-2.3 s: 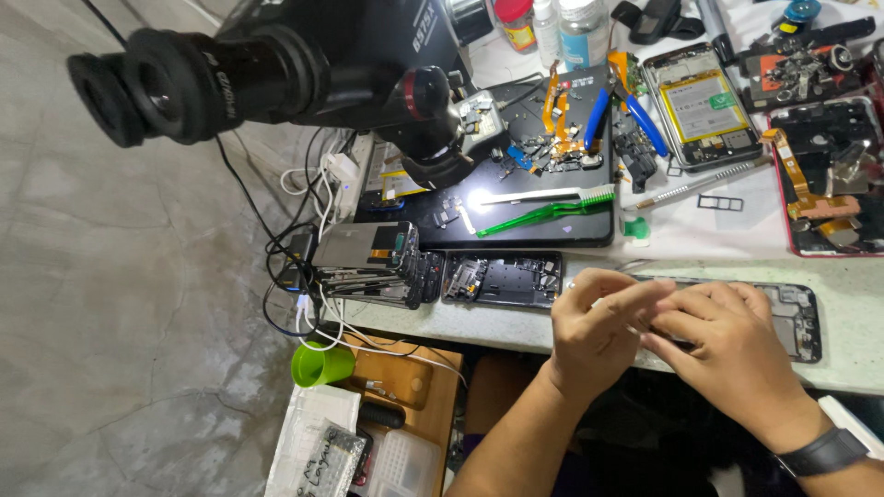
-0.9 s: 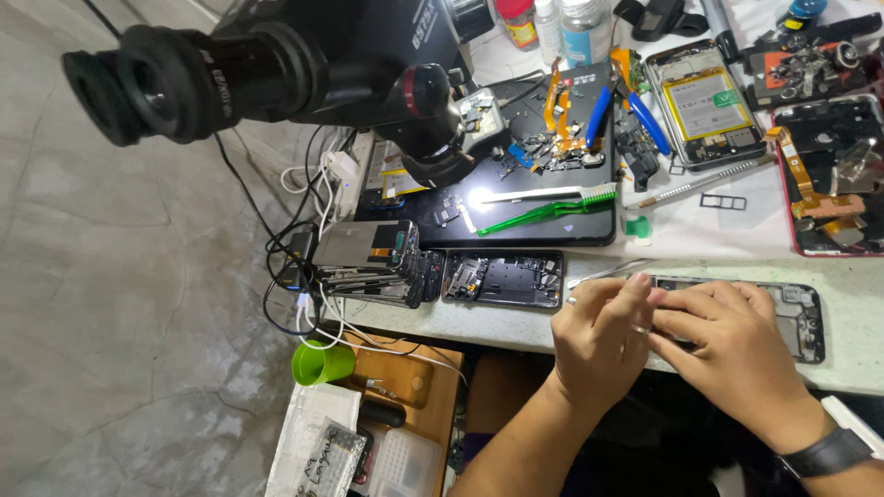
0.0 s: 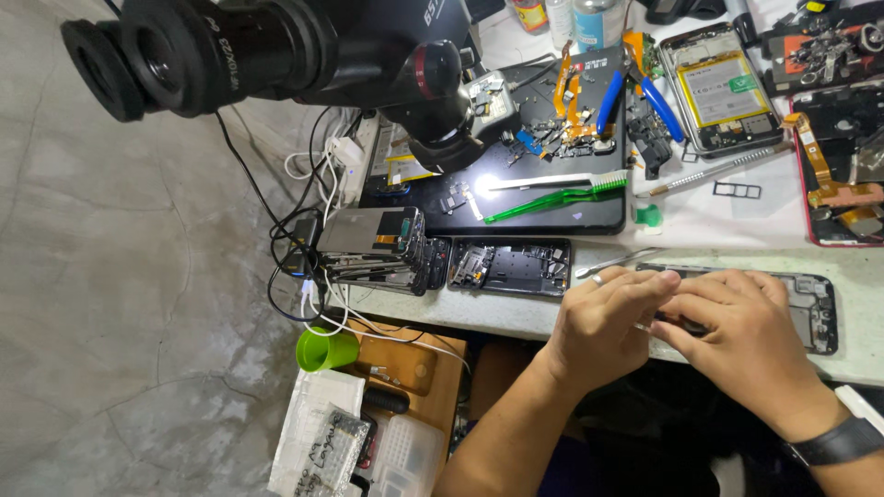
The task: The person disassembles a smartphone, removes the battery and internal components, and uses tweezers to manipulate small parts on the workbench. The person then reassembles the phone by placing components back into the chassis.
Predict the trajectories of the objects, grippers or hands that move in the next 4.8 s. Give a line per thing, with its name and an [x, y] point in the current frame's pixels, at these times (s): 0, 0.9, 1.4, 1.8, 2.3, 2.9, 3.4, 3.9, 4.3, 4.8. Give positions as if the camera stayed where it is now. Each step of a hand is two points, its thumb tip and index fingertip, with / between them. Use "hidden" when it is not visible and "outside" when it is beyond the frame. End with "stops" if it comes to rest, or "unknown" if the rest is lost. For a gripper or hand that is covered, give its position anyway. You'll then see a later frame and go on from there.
silver precision screwdriver with red cap: [642, 326] [610, 263] [613, 270] [616, 271] [614, 272] [617, 272] [628, 273] [633, 278] [630, 273] [615, 264]
left hand: [653, 305]/[672, 274] [592, 265]/[555, 253] [598, 267]/[560, 256] [605, 270]/[566, 257] [601, 270]/[565, 258] [591, 273]/[555, 256] [608, 280]/[576, 261] [617, 286]/[583, 269] [624, 277]/[581, 262] [600, 268]/[562, 252]
right hand: [655, 331]/[667, 313] [683, 298]/[688, 289] [683, 297]/[689, 282] [682, 300]/[686, 288] [683, 297]/[691, 288] [715, 279]/[704, 279] [700, 286]/[689, 285] [700, 287]/[689, 287] [697, 287]/[688, 286] [714, 276]/[707, 264]

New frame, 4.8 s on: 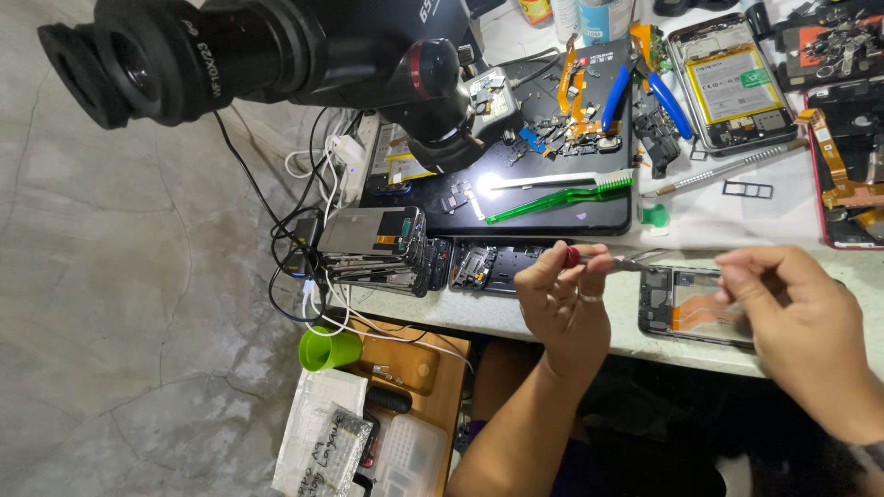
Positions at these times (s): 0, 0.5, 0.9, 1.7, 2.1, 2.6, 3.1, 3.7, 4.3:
silver precision screwdriver with red cap: [622, 264] [662, 254] [669, 253] [672, 255] [672, 255] [673, 251] [695, 249] [690, 249] [689, 256]
left hand: [605, 268]/[566, 251] [668, 231]/[650, 213] [681, 233]/[669, 211] [685, 234]/[673, 212] [682, 234]/[670, 212] [688, 236]/[677, 213] [707, 235]/[709, 213] [696, 230]/[702, 211] [698, 238]/[698, 221]
right hand: [725, 276]/[718, 263] [666, 338]/[667, 293] [668, 340]/[674, 296] [669, 341]/[677, 304] [670, 340]/[681, 301] [669, 341]/[682, 302] [683, 300]/[698, 272] [677, 298]/[690, 270] [678, 300]/[691, 271]

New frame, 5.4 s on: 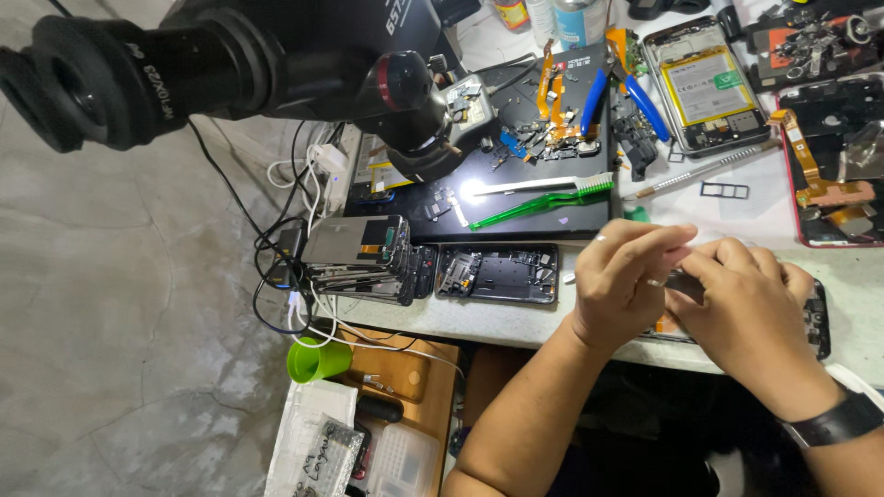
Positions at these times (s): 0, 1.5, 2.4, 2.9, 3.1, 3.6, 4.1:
silver precision screwdriver with red cap: [667, 265] [668, 292] [596, 270] [476, 282] [451, 279] [498, 274] [576, 283]
left hand: [676, 242]/[685, 222] [668, 272]/[702, 231] [591, 252]/[599, 237] [476, 286]/[432, 279] [455, 282]/[414, 279] [497, 278]/[457, 265] [561, 286]/[521, 262]
right hand: [667, 298]/[676, 269] [666, 304]/[677, 268] [651, 304]/[659, 277] [601, 273]/[596, 262] [574, 268]/[569, 262] [554, 278]/[551, 259] [637, 294]/[636, 275]

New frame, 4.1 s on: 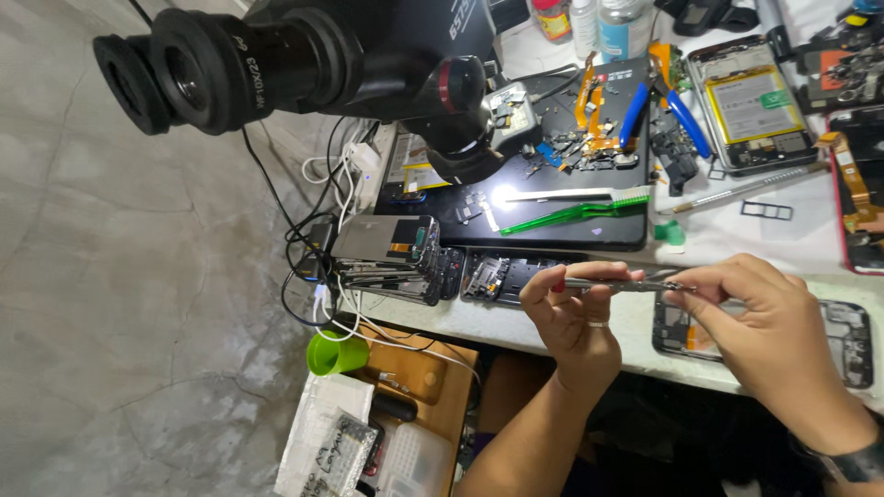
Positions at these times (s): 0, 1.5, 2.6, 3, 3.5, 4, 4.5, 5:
silver precision screwdriver with red cap: [617, 286] [638, 286] [652, 289] [653, 297] [650, 287] [658, 288] [663, 301] [656, 291]
left hand: [601, 289]/[562, 263] [642, 284]/[609, 260] [645, 299]/[612, 278] [655, 303]/[626, 288] [645, 294]/[615, 278] [643, 294]/[619, 288] [658, 305]/[648, 306] [649, 298]/[623, 284]
right hand: [676, 301]/[676, 282] [705, 301]/[716, 292] [713, 299]/[714, 287] [717, 307]/[717, 286] [710, 307]/[709, 285] [716, 302]/[715, 277] [719, 306]/[709, 287] [718, 288]/[711, 281]

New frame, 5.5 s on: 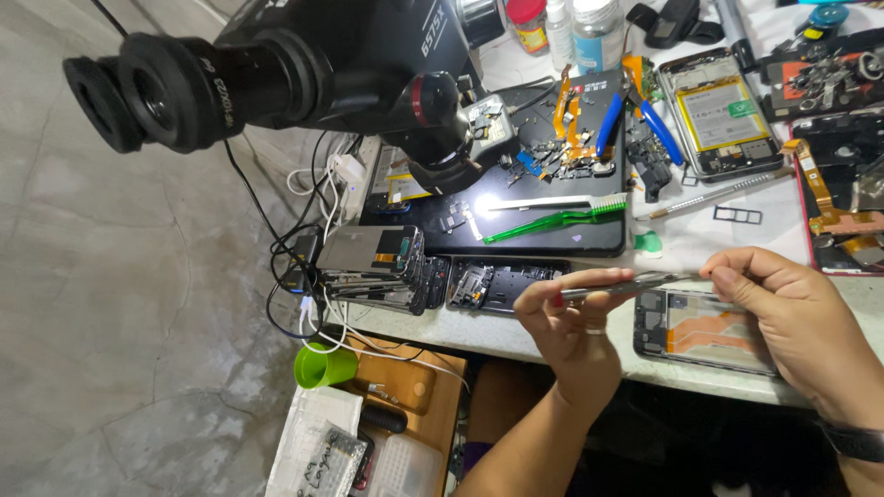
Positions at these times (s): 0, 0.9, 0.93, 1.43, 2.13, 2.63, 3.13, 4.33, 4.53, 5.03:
silver precision screwdriver with red cap: [619, 289] [642, 290] [642, 290] [633, 283] [630, 276] [631, 275] [632, 275] [641, 264] [637, 265] [650, 255]
left hand: [599, 295]/[562, 280] [637, 301]/[601, 288] [638, 302]/[602, 289] [622, 290]/[583, 275] [632, 266]/[624, 243] [637, 264]/[628, 242] [638, 265]/[629, 243] [649, 248]/[660, 224] [649, 243]/[656, 220] [653, 259]/[656, 225]
right hand: [722, 274]/[705, 273] [720, 275]/[703, 277] [720, 275]/[703, 277] [721, 271]/[700, 264] [662, 321]/[669, 294] [660, 321]/[667, 296] unknown

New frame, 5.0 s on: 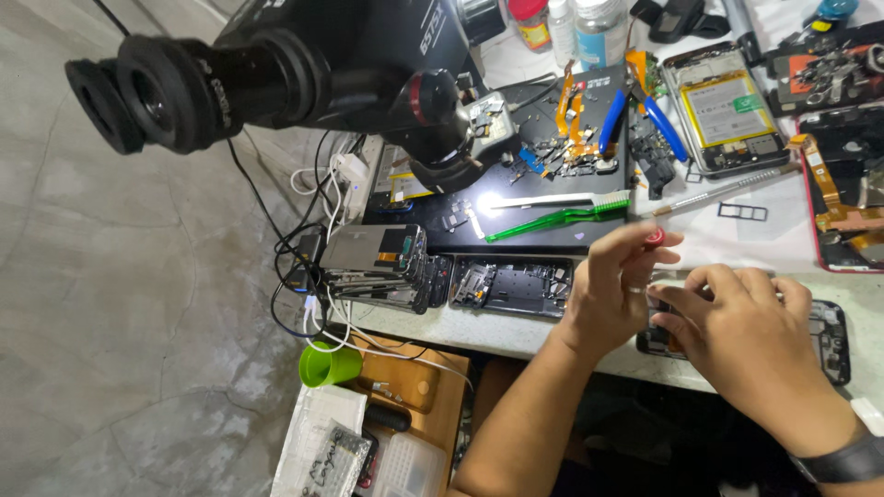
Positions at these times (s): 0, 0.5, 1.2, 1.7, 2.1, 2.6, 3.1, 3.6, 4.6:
silver precision screwdriver with red cap: [651, 255] [648, 267] [651, 274] [649, 273] [657, 279] [653, 276] [643, 276] [599, 248] [623, 259]
left hand: [654, 259]/[656, 226] [650, 255]/[646, 235] [654, 259]/[655, 241] [659, 262]/[652, 235] [666, 263]/[670, 241] [655, 258]/[661, 237] [642, 262]/[638, 236] [589, 240]/[557, 204] [619, 251]/[591, 203]
right hand: [658, 323]/[660, 294] [664, 325]/[662, 292] [662, 325]/[660, 291] [664, 326]/[663, 293] [664, 325]/[668, 293] [665, 323]/[663, 287] [662, 324]/[659, 288] [704, 286]/[698, 271] [673, 303]/[671, 288]

